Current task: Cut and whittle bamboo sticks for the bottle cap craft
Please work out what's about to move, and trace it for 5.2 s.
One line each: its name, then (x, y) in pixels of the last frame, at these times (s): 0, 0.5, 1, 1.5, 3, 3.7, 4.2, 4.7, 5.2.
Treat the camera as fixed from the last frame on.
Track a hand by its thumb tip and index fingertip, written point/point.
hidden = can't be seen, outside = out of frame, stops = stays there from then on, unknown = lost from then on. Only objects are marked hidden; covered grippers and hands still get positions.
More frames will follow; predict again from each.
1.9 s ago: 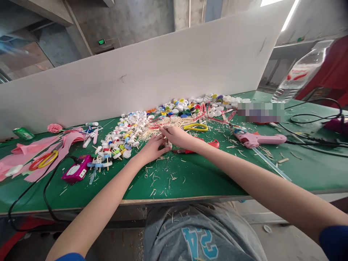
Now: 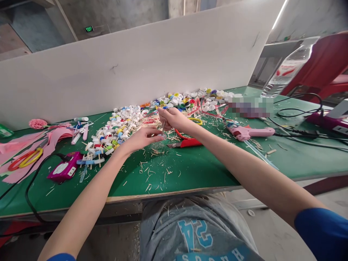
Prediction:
short bamboo stick: (164, 127) (164, 123) (168, 130) (166, 126) (153, 126) (153, 125) (152, 125) (154, 130) (156, 135)
white bottle cap: (162, 136) (161, 131) (157, 134) (158, 135) (156, 132) (156, 131) (155, 133) (156, 128) (156, 127)
left hand: (164, 137)/(164, 137) (162, 135)/(160, 133) (159, 138)/(158, 134) (160, 138)/(158, 133) (163, 133)/(158, 134) (161, 134)/(157, 132) (160, 134)/(157, 132) (158, 133)/(155, 128) (158, 132)/(158, 124)
right hand: (157, 108)/(167, 118) (158, 107)/(166, 121) (161, 117)/(169, 125) (171, 121)/(169, 122) (155, 121)/(155, 124) (156, 124)/(160, 127) (156, 127)/(160, 131) (161, 125)/(163, 129) (161, 127)/(163, 132)

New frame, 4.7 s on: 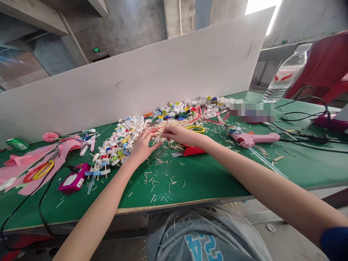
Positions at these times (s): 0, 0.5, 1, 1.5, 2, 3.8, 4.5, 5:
left hand: (161, 143)/(157, 138) (160, 142)/(160, 134) (161, 142)/(160, 135) (163, 141)/(161, 134) (164, 145)/(162, 134) (183, 158)/(186, 146) unknown
right hand: (163, 135)/(166, 139) (163, 137)/(165, 142) (162, 138)/(162, 142) (163, 137)/(163, 141) (221, 105)/(218, 108) (222, 93)/(223, 96) (177, 145)/(180, 146) (181, 143)/(187, 146)

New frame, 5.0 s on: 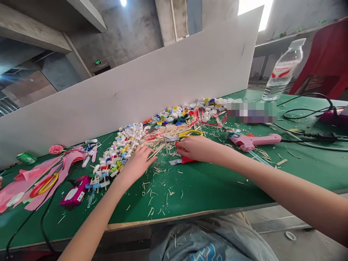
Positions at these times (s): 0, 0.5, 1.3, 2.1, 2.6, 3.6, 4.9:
red utility knife: (188, 159) (188, 158) (176, 157) (175, 160) (175, 159) (173, 162) (174, 163)
short bamboo stick: (154, 152) (144, 147) (150, 149) (151, 148) (151, 147) (150, 149) (149, 151)
left hand: (158, 158)/(156, 158) (143, 149)/(143, 151) (149, 138)/(151, 143) (151, 137)/(155, 142) (151, 137)/(155, 142) (149, 137)/(154, 142) (147, 138)/(153, 142)
right hand: (178, 151)/(184, 153) (187, 163)/(184, 160) (177, 158)/(159, 157) (171, 161)/(158, 157) (170, 162)/(157, 158) (171, 163)/(156, 159) (174, 164)/(159, 161)

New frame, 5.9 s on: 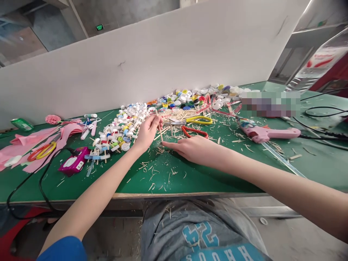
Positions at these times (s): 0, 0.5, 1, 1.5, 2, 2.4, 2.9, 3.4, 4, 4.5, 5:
right hand: (178, 149)/(163, 142) (179, 144)/(163, 138) (180, 146)/(165, 141) (179, 145)/(163, 138) (181, 145)/(165, 139) (185, 143)/(164, 137) (181, 145)/(165, 138) (182, 145)/(164, 139) (180, 149)/(166, 142) (184, 145)/(164, 137) (182, 148)/(166, 140)

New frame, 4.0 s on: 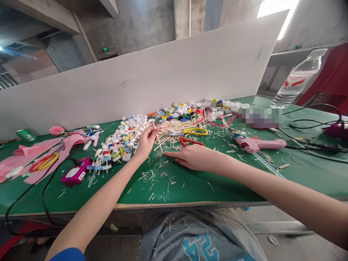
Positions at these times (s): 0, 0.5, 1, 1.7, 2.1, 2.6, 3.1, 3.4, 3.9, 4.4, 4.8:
red utility knife: (179, 157) (178, 153) (181, 158) (178, 156) (181, 158) (178, 151) (173, 151) (172, 153) (175, 150) (174, 146) (174, 149)
short bamboo stick: (158, 138) (159, 136) (159, 139) (158, 138) (160, 140) (156, 139) (152, 135) (152, 133) stops
left hand: (159, 128)/(156, 137) (162, 128)/(158, 136) (161, 128)/(157, 136) (160, 129)/(155, 135) (160, 129)/(156, 137) (158, 127)/(154, 134) (155, 128)/(152, 134) (154, 126)/(150, 135) (154, 129)/(155, 134) (153, 132)/(155, 136) (154, 128)/(156, 136)
right hand: (178, 159)/(165, 152) (181, 155)/(163, 148) (179, 158)/(165, 151) (176, 157)/(163, 150) (180, 159)/(166, 154) (177, 153)/(163, 147) (172, 153)/(161, 147) (172, 155)/(161, 148) (179, 155)/(163, 145) (180, 150)/(163, 141) (178, 152)/(162, 145)

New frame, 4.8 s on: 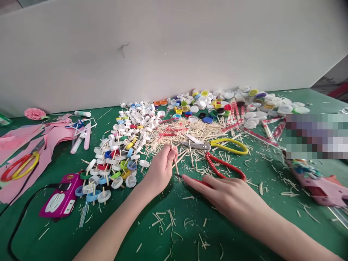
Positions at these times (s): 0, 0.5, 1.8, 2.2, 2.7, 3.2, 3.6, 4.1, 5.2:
short bamboo stick: (175, 157) (183, 156) (176, 160) (176, 160) (173, 157) (177, 161) (176, 165) (173, 161) (175, 165)
left hand: (175, 148)/(175, 158) (185, 148)/(185, 158) (177, 148)/(177, 160) (176, 148)/(176, 159) (174, 145)/(173, 158) (181, 149)/(177, 163) (174, 146)/(172, 160) (172, 144)/(171, 158) (174, 141)/(171, 158)
right hand: (209, 187)/(185, 174) (211, 189)/(189, 176) (210, 191)/(183, 179) (211, 195)/(185, 183) (210, 189)/(185, 176) (211, 192)/(184, 179) (209, 193)/(186, 181) (208, 187)/(182, 175) (209, 187)/(182, 176)

